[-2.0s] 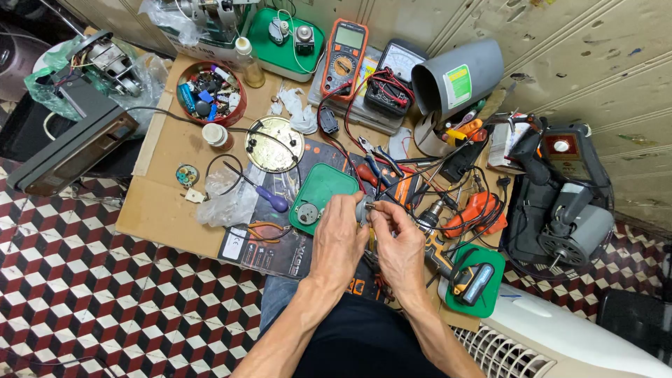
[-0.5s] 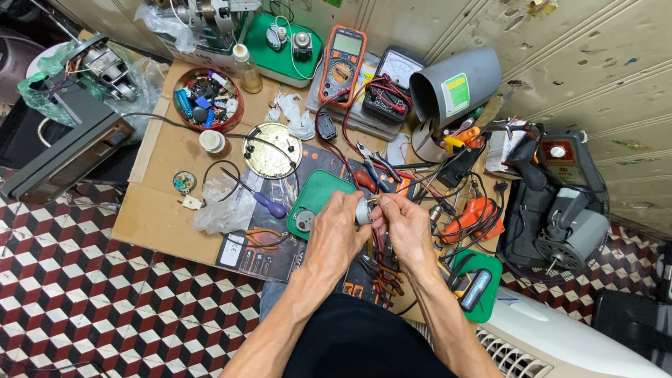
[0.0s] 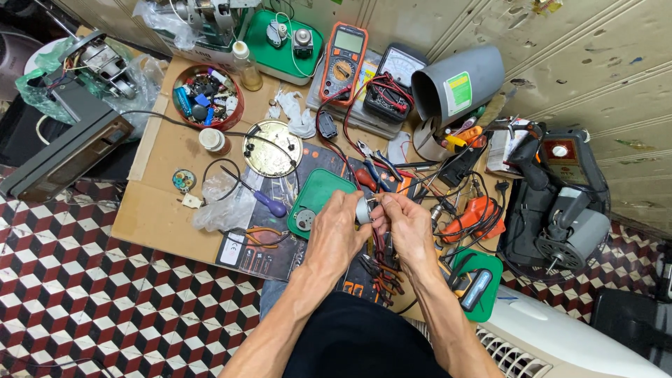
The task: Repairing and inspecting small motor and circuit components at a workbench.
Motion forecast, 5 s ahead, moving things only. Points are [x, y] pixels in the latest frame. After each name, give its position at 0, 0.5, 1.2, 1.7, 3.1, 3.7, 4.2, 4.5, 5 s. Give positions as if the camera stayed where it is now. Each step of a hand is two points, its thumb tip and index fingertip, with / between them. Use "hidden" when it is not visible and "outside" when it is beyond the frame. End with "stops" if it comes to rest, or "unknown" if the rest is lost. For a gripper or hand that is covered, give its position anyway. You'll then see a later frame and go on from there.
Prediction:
small grey round motor: [363, 211] [363, 211] [363, 211] [362, 212] [362, 212] [362, 209] [367, 196] [360, 190] [355, 192]
black power plug with cord: hidden hidden hidden hidden hidden [484, 188] [467, 162] [463, 169] [470, 169]
left hand: [365, 230]/[359, 192] [366, 229]/[359, 192] [366, 232]/[359, 193] [365, 232]/[360, 194] [364, 230]/[362, 194] [365, 223]/[360, 191] [372, 210]/[361, 178] [368, 204]/[354, 173] [367, 206]/[346, 183]
right hand: [387, 197]/[374, 200] [387, 196]/[374, 198] [387, 197]/[374, 199] [386, 198]/[373, 200] [380, 202]/[372, 210] [487, 196]/[476, 203] [462, 167]/[471, 157] [458, 169]/[465, 163] [466, 171]/[470, 174]

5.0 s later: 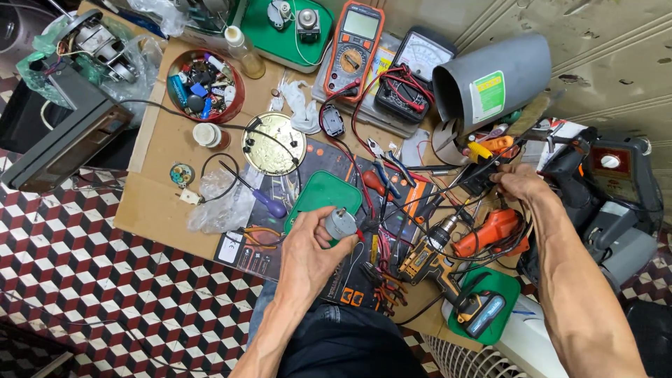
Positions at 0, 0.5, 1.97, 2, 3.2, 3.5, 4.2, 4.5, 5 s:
small grey round motor: [340, 224] [345, 231] [320, 221] [320, 221] [320, 214] stops
red alligator clip lead: [360, 235] [368, 241] [349, 228] stops
black power plug with cord: [497, 174] [503, 180] [497, 180] [497, 180] [488, 184] stops
left hand: [352, 242]/[332, 211] [358, 249]/[337, 216] [325, 238]/[318, 210] [325, 238]/[316, 210] [324, 228]/[321, 207] stops

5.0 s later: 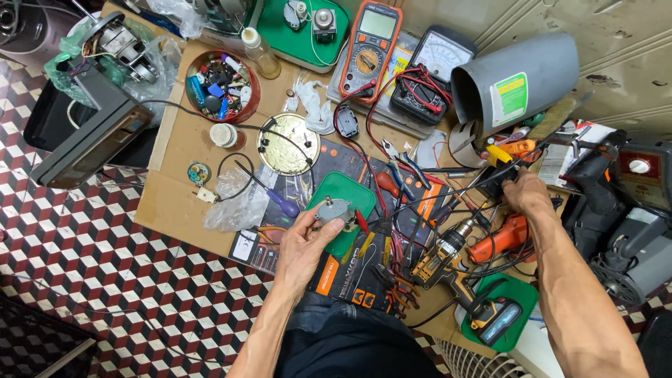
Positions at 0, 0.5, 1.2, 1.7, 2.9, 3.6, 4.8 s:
small grey round motor: [334, 210] [329, 209] [322, 206] [326, 217] [328, 190] [316, 159] [300, 35]
red alligator clip lead: [361, 220] [357, 218] [354, 213] [358, 224] [371, 216] [363, 199] hidden
black power plug with cord: [507, 183] [512, 182] [502, 202] hidden hidden hidden hidden
left hand: [340, 225]/[330, 202] [336, 221]/[326, 200] [331, 220]/[321, 197] [334, 231]/[324, 203] [339, 200]/[331, 179] [328, 162]/[322, 154] [293, 116]/[282, 92]
right hand: [505, 180]/[521, 169] [511, 181]/[521, 171] [498, 197]/[507, 190] [356, 233]/[357, 220] [362, 225]/[374, 216] [367, 220]/[371, 224] [314, 276]/[336, 262]

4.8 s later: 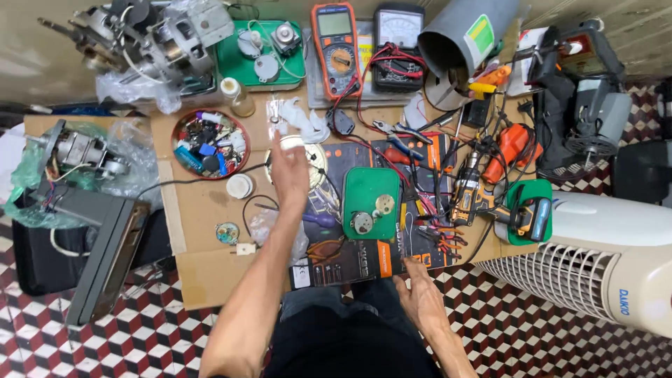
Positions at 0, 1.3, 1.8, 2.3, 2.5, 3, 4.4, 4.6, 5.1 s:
round motor housing with teal gears: [227, 233] [227, 233] [230, 237] [221, 239] [226, 259] [280, 247] [204, 286] [227, 266] [244, 244]
clear plastic bag: [273, 233] [273, 233] [273, 233] [273, 233] [273, 233] [311, 241] [255, 234] [264, 232] [289, 219]
left hand: [299, 150]/[278, 133] [248, 283]/[244, 281] [240, 247]/[211, 231] [232, 249]/[207, 236] [235, 268]/[211, 249] [292, 267]/[267, 233] [211, 300]/[179, 281] [232, 283]/[208, 260] [247, 269]/[241, 234]
right hand: [396, 278]/[406, 256] [360, 297]/[355, 285] [392, 286]/[391, 278] [347, 275]/[345, 269] [305, 251]/[308, 256] [322, 260]/[329, 235] [274, 236]/[275, 228] [293, 238]/[294, 235] [319, 233]/[305, 223]

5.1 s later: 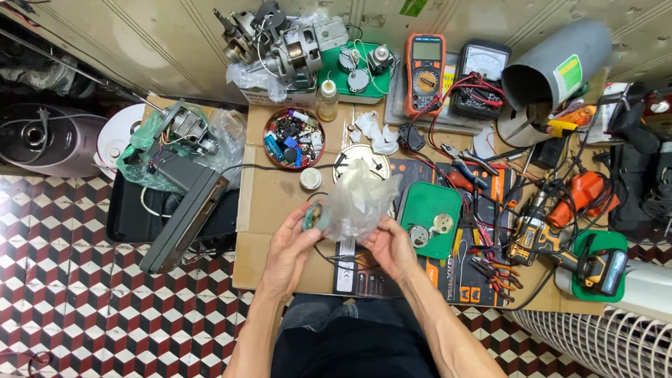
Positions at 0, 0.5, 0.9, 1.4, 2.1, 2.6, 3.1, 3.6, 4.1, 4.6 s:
round motor housing with teal gears: [312, 217] [366, 240] [355, 260] [362, 216] [370, 235] [366, 224] stops
clear plastic bag: [357, 202] [365, 217] [362, 218] [368, 227] [384, 228] [384, 217] stops
brass round plate: [442, 224] [442, 224] [442, 224] [442, 224] [442, 224] [447, 227] [460, 228] [410, 255] [372, 210] [372, 210]
left hand: [318, 233]/[316, 204] [373, 251]/[368, 228] [363, 271]/[362, 245] [373, 223]/[371, 208] [376, 248]/[383, 223] [436, 256]/[436, 233] [450, 239]/[450, 229] [380, 220]/[376, 219] [369, 232]/[368, 226] [399, 251]/[399, 239]
right hand: [378, 223]/[367, 212] [396, 250]/[391, 248] [376, 216]/[373, 198] [380, 250]/[373, 240] [466, 253]/[473, 241] [459, 238]/[463, 217] [465, 233]/[479, 226] [421, 260]/[429, 248] [430, 249]/[434, 241] [432, 246]/[432, 241]

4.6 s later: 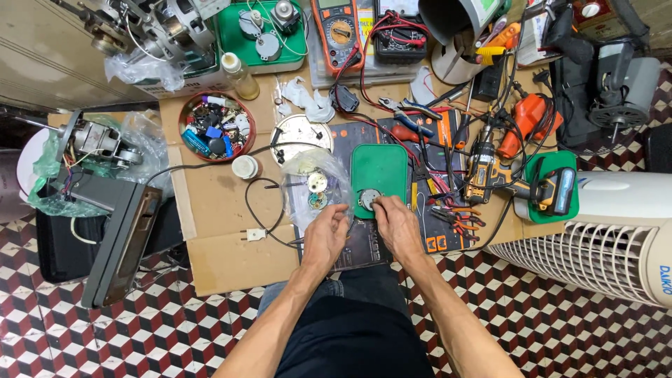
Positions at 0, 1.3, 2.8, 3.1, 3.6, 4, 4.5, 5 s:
round motor housing with teal gears: [317, 200] hidden hidden hidden [380, 163] [370, 174] stops
clear plastic bag: [318, 189] [306, 202] [349, 216] [390, 201] [403, 179] [410, 181] [415, 183] [416, 182]
brass round plate: [317, 182] [317, 182] hidden hidden [368, 160] [389, 165] stops
grey round motor cover: [370, 198] [349, 257] [344, 224] [386, 203] [415, 199] [420, 189] [425, 189] [418, 190]
left hand: [344, 220]/[344, 207] [353, 267]/[347, 237] [314, 231]/[323, 229] [349, 214]/[353, 216] [397, 201]/[400, 184] [392, 213]/[382, 191] [426, 205]/[418, 180] [425, 204]/[409, 182]
right hand: [377, 207]/[377, 202] [302, 212]/[301, 215] [403, 178]/[397, 179] [451, 168]/[446, 167] [428, 186]/[420, 169] [441, 183]/[428, 161] [523, 185]/[510, 177] [448, 193]/[439, 182]

